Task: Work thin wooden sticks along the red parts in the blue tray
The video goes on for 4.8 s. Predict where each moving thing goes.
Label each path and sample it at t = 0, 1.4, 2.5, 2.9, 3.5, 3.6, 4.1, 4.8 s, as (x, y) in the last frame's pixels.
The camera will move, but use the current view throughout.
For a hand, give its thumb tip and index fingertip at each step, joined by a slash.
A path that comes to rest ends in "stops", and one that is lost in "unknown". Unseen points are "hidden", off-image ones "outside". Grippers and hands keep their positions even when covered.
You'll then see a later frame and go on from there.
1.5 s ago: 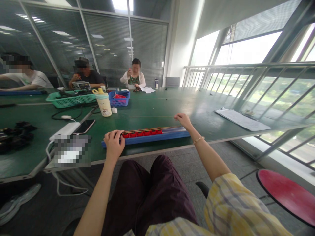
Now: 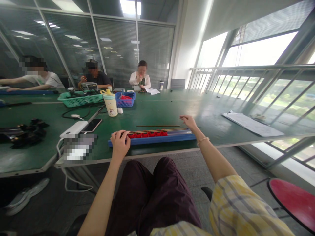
thin wooden stick: (153, 130) (155, 130) (155, 130) (156, 131) (156, 131) (156, 131) (158, 130) (161, 129)
right hand: (183, 118)/(179, 117) (183, 126)/(181, 129) (184, 127)/(183, 128) (185, 126)/(184, 128) (185, 127)/(183, 129) (185, 127)/(183, 129) (188, 127)/(185, 127) (192, 126)/(188, 126)

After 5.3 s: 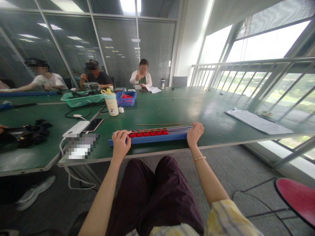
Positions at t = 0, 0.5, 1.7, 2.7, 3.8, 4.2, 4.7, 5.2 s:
thin wooden stick: (164, 128) (169, 124) (167, 121) hidden (164, 124) stops
right hand: (195, 125)/(192, 125) (200, 126)/(195, 126) (190, 116)/(188, 119) unknown

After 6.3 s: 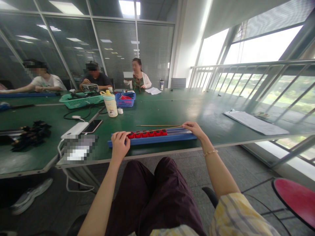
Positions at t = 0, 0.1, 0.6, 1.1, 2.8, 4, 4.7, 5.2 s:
right hand: (183, 126)/(182, 128) (183, 125)/(183, 128) (186, 123)/(186, 126) (184, 123)/(183, 127) (176, 128)/(173, 125) (177, 129)/(175, 129) (177, 128)/(174, 129) (176, 125)/(173, 125)

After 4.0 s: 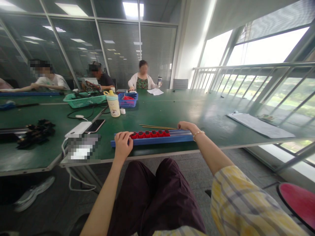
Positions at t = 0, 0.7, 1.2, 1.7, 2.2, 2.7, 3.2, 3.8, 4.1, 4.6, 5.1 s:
thin wooden stick: (161, 127) (161, 127) (160, 125) (161, 125) (163, 119) (154, 123) (152, 126) (155, 125) (155, 124) (156, 126) (160, 121)
thin wooden stick: (163, 128) (163, 128) (163, 127) (164, 127) (165, 120) (158, 126) (156, 129) (157, 128) (157, 127) (158, 129) (161, 123)
right hand: (181, 130)/(178, 130) (180, 129)/(178, 130) (179, 126)/(177, 127) (178, 126)/(178, 128) (181, 120)/(179, 120) (180, 129)/(178, 130) (179, 130)/(177, 133) (179, 130)/(178, 132) (180, 130)/(178, 133) (179, 130)/(177, 133) (183, 129)/(180, 131)

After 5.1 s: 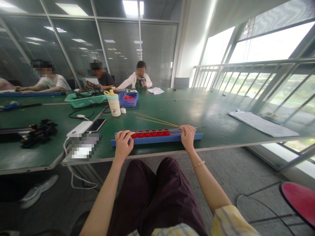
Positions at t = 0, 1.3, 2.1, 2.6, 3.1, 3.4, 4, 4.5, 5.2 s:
thin wooden stick: (158, 120) (153, 128) (156, 128) (157, 128) (157, 128) (159, 124) (154, 126) stops
thin wooden stick: (159, 123) (154, 130) stops
left hand: (131, 138)/(135, 133) (130, 138)/(133, 132) (131, 137)/(134, 132) (131, 138)/(134, 132) (131, 138)/(135, 132) (131, 138)/(134, 132) (129, 137)/(126, 127) (130, 136)/(131, 129) (130, 137)/(132, 131)

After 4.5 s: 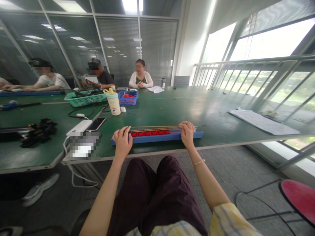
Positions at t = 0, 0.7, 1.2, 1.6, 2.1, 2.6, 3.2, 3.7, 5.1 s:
right hand: (181, 127)/(178, 128) (181, 126)/(179, 124) (187, 125)/(185, 124) (194, 127)/(192, 124) (192, 127)/(190, 124) (188, 126)/(185, 125) (186, 126)/(185, 125) (187, 126)/(186, 125) (184, 125)/(182, 126)

